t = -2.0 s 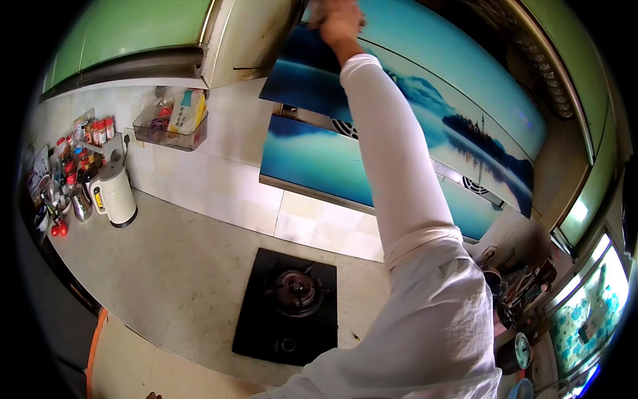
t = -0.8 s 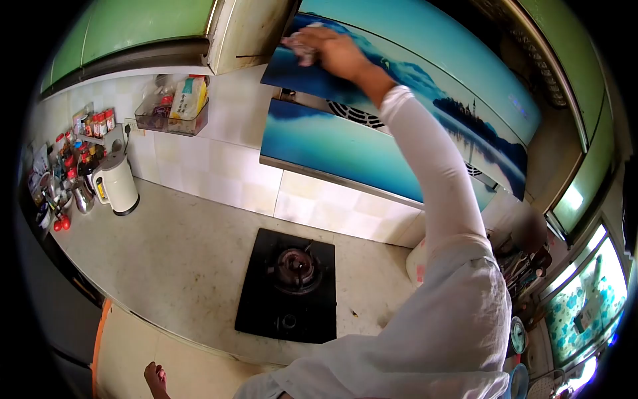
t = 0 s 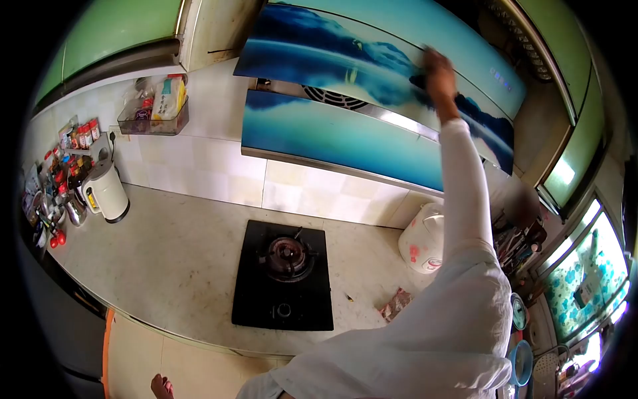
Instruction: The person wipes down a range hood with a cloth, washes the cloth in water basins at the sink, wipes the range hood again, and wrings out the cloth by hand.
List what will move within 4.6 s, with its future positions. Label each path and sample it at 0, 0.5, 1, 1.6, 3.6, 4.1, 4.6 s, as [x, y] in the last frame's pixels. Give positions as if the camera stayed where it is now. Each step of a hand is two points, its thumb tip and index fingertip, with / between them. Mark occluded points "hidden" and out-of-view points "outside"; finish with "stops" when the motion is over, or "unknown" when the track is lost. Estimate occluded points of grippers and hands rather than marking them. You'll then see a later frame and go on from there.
crumpled pinkish-beige cloth: [427, 66] [306, 40] [338, 53] [386, 85] [513, 126] [512, 150] [521, 258]
left hand: [155, 373]/[158, 376] [152, 354]/[153, 354] [147, 365]/[147, 363] [154, 337]/[156, 338] [203, 345]/[198, 342] [198, 333]/[193, 327] unknown
right hand: [422, 59]/[420, 47] [315, 51]/[306, 35] [319, 56]/[323, 37] [412, 102]/[412, 81] [511, 124]/[508, 117] [513, 157]/[514, 146] unknown

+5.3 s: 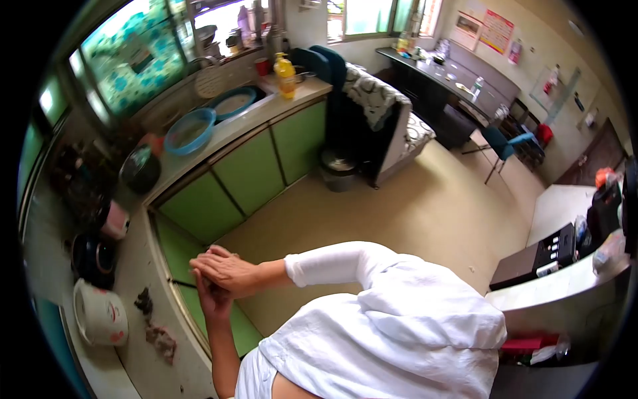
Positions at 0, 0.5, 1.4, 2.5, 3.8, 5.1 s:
crumpled pinkish-beige cloth: [211, 271] [304, 172] [409, 128] [493, 121] [547, 127] [521, 96]
left hand: [197, 271]/[208, 255] [300, 166]/[304, 163] [409, 125]/[410, 126] [495, 119]/[494, 121] [548, 126]/[549, 129] [519, 97]/[520, 97]
right hand: [214, 286]/[197, 266] [390, 188]/[386, 178] [468, 203]/[468, 201] [511, 234]/[511, 236] [548, 127]/[548, 123] [523, 94]/[521, 93]

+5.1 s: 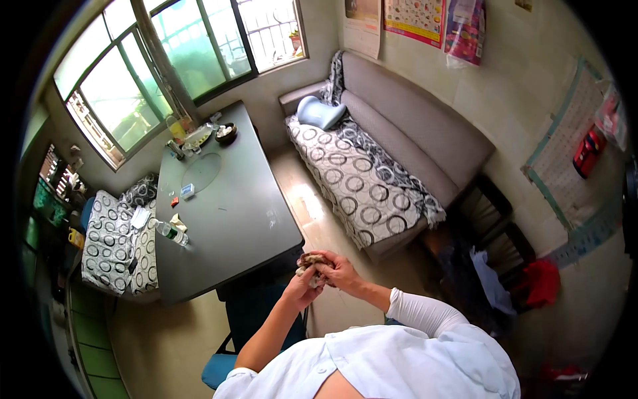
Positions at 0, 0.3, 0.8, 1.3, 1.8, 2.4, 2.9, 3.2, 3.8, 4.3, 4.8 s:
crumpled pinkish-beige cloth: [312, 268] [347, 232] [363, 218] [353, 239] [310, 338] outside outside outside outside outside [104, 379]
left hand: [313, 265]/[318, 265] [348, 236]/[347, 234] [365, 221]/[362, 219] [356, 244]/[355, 241] [323, 334]/[323, 336] outside outside outside outside outside [105, 392]/[106, 387]
right hand: [317, 264]/[309, 253] [353, 220]/[342, 215] [370, 206]/[360, 204] [358, 229]/[347, 226] [305, 335]/[295, 336] outside outside outside outside outside [104, 382]/[102, 381]

